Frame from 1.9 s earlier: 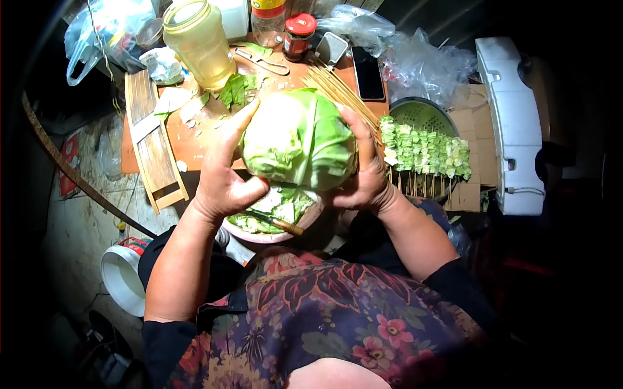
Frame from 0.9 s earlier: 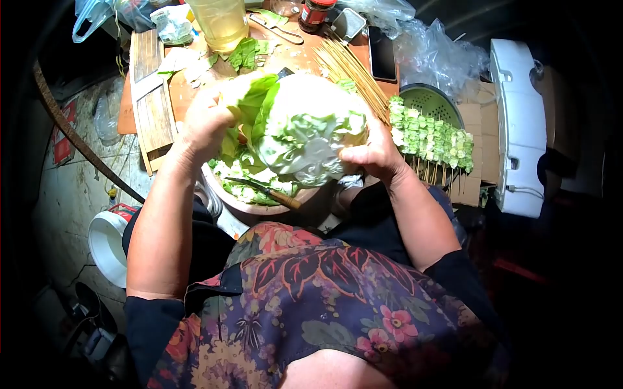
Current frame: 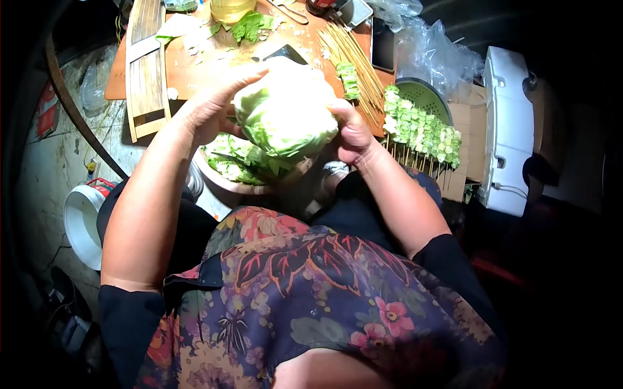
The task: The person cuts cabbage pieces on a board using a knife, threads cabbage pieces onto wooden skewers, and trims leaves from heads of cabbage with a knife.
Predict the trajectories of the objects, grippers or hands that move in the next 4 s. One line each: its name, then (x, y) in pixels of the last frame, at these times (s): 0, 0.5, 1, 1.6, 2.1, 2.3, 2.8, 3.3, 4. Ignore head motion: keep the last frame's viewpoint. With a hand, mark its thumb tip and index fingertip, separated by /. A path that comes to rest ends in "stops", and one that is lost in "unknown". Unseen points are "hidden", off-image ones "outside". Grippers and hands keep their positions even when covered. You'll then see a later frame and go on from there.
head of green cabbage: (285, 110) (253, 97) (271, 89) (285, 82) (284, 88) (280, 88) (235, 78) (205, 48) (262, 71)
large green cabbage leaf: hidden hidden hidden hidden hidden (298, 113) (311, 95) (276, 134) hidden
left hand: (260, 70)/(262, 75) (219, 89)/(257, 102) (219, 83)/(255, 85) (273, 100)/(259, 68) (285, 107)/(266, 67) (257, 101)/(251, 72) (183, 77)/(221, 63) (187, 50)/(239, 46) (229, 80)/(232, 68)
right hand: (328, 101)/(299, 97) (328, 98)/(305, 90) (323, 107)/(316, 76) (307, 108)/(332, 72) (310, 111)/(325, 75) (323, 116)/(330, 72) (339, 97)/(335, 74) (290, 132)/(293, 111) (292, 121)/(302, 108)

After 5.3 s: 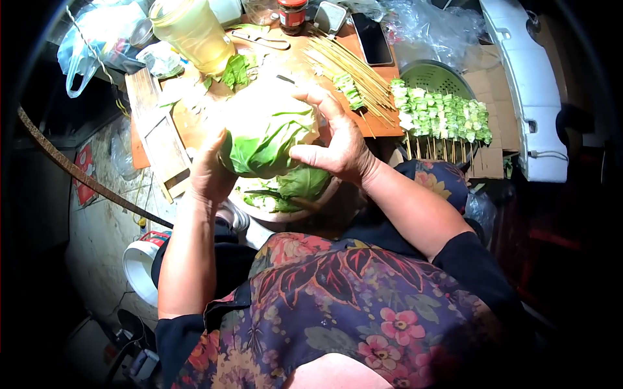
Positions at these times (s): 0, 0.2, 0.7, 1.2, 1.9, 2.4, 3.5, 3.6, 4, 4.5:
head of green cabbage: (270, 128) (265, 128) (268, 126) (269, 124) (263, 135) (267, 141) (260, 135) stops
left hand: (222, 126)/(246, 113) (227, 132)/(238, 105) (226, 129)/(228, 106) (224, 135)/(224, 105) (220, 138)/(238, 111) (245, 123)/(252, 116) (262, 159)/(237, 114) (258, 157)/(228, 109) (269, 154)/(237, 106) (269, 147)/(236, 109)
right hand: (296, 154)/(296, 100) (298, 154)/(290, 101) (296, 143)/(294, 92) (315, 125)/(297, 90) (313, 123)/(278, 128) (285, 146)/(293, 113) (310, 140)/(302, 117) (308, 139)/(301, 121) (308, 128)/(299, 126) (299, 138)/(288, 130)

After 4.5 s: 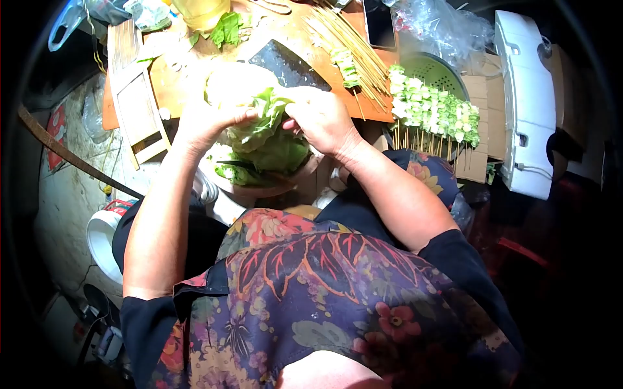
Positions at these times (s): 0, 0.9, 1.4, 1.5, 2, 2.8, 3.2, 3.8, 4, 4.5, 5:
head of green cabbage: (241, 102) (199, 70) (202, 70) (214, 74) (258, 69) (236, 72) (240, 69) (253, 71) (256, 71) (264, 70) (263, 68)
cleaver with wooden handle: (289, 68) (289, 68) (289, 68) (289, 68) (289, 68) (299, 77) (322, 101) (295, 79) (278, 80) (271, 73) (249, 45)
pale green cabbage leaf: (272, 107) (274, 77) (268, 148) stops
left hand: (255, 114)/(223, 68) (163, 76)/(171, 65) (153, 68)/(180, 57) (164, 69)/(194, 59) (211, 76)/(206, 55) (215, 78)/(202, 51) (227, 74)/(206, 52) (220, 81)/(220, 71) (244, 67)/(220, 43) (256, 77)/(236, 46) (253, 78)/(234, 48)
right hand: (291, 107)/(278, 97) (305, 102)/(291, 98) (279, 134)/(284, 104) (273, 116)/(283, 86) (279, 105)/(295, 52) (316, 124)/(323, 95) (348, 150)/(352, 121) (322, 172)/(321, 144) (303, 172)/(307, 147) (299, 163)/(301, 137) (268, 99)/(273, 103)

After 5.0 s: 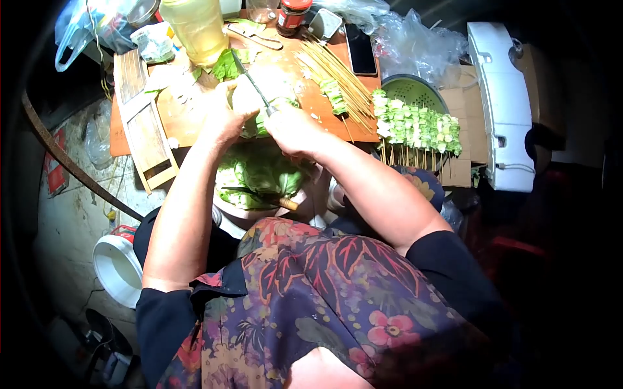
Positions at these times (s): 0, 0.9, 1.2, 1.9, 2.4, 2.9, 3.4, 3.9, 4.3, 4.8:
head of green cabbage: (263, 101) (266, 103) (265, 101) (275, 97) stops
cleaver with wooden handle: (251, 82) (269, 97) (271, 96) (279, 89) (233, 113) (220, 117) (211, 122) (208, 113) (211, 111) (216, 128)
left hand: (256, 111)/(237, 84) (262, 110)/(241, 83) (267, 113)/(234, 82) (214, 123)/(196, 82) (212, 127)/(195, 103) (213, 125)/(199, 102) (211, 130)/(194, 99) (214, 132)/(192, 102) (205, 128)/(180, 103) (212, 134)/(185, 120)
right hand: (269, 129)/(274, 132) (272, 151)/(277, 145) (272, 150)/(280, 142) (283, 147)/(287, 143) (267, 177)/(271, 159) (264, 174)/(271, 159) (252, 173)/(258, 164) (239, 153)/(245, 145) (243, 152)/(245, 130) (245, 184)/(254, 168)

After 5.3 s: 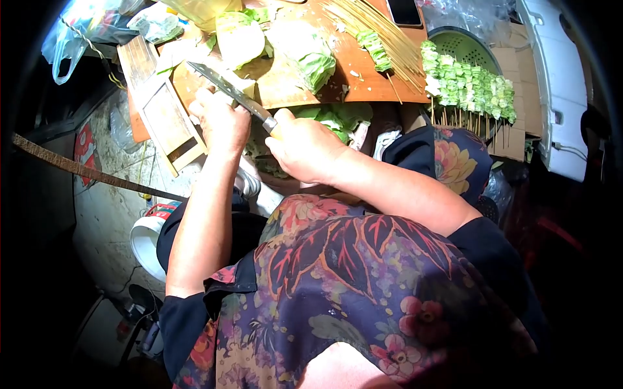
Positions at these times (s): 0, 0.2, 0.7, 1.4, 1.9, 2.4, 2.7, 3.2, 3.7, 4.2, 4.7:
cleaver with wooden handle: (230, 92) (230, 89) (238, 97) (286, 5) (293, 7) (262, 58) (266, 76) (271, 72) (276, 80) (265, 76) (278, 76)
cabbage wedge: (222, 85) (220, 83) (185, 80) (183, 85) stops
cabbage wedge: (240, 38) (240, 38) (240, 38) (240, 38) (245, 46) (235, 77) (240, 89) (241, 89) (241, 92) stops
small piece of cabbage core: hidden hidden (244, 83) (277, 97) hidden hidden hidden hidden hidden hidden hidden
left hand: (240, 99)/(206, 90) (243, 100)/(208, 88) (197, 91)/(170, 71) (260, 95)/(261, 94) (233, 39)/(218, 33) (242, 95)/(216, 77) (251, 112)/(214, 91) (250, 112)/(214, 93) (252, 113)/(217, 92) (254, 117)/(226, 93) (254, 115)/(226, 92)
right hand: (271, 144)/(282, 140) (269, 134)/(279, 131) (278, 142)/(288, 129) (334, 85)/(333, 71) (339, 89)/(341, 74) (322, 134)/(323, 127) (318, 132)/(325, 122) (322, 137)/(318, 119) (323, 132)/(329, 108) (318, 124)/(322, 114) (326, 126)/(326, 132)

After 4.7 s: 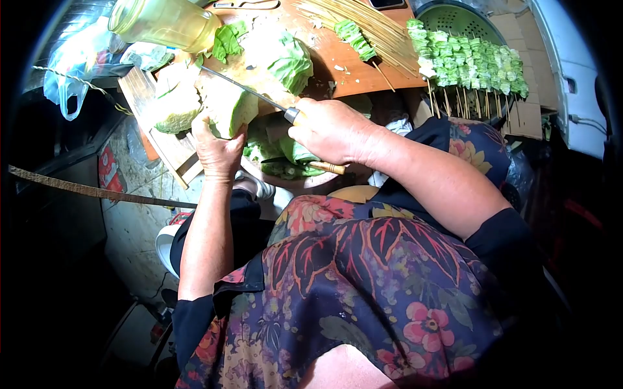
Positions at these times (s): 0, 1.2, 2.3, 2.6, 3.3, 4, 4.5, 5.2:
head of green cabbage: (280, 58) (280, 58) (280, 58) (280, 58) (280, 58) (280, 58) (276, 58) (306, 35)
cleaver with wooden handle: (246, 89) (238, 102) (229, 97) (234, 88) (222, 79) (230, 35) (281, 2) outside
cabbage wedge: (230, 107) (230, 110) (231, 99) (229, 98) (192, 74) (179, 77) stops
left hand: (243, 126)/(212, 110) (231, 107)/(205, 104) (232, 101)/(210, 85) (240, 93)/(213, 81) (189, 78)/(181, 55) (266, 86)/(261, 77) (252, 66)/(235, 38) (296, 37)/(279, 12)
right hand: (300, 129)/(305, 134) (286, 148)/(297, 127) (282, 129)/(292, 118) (275, 121)/(273, 97) (274, 130)/(281, 111) (282, 117)/(289, 98) (311, 83)/(313, 72) (319, 79)/(320, 68)

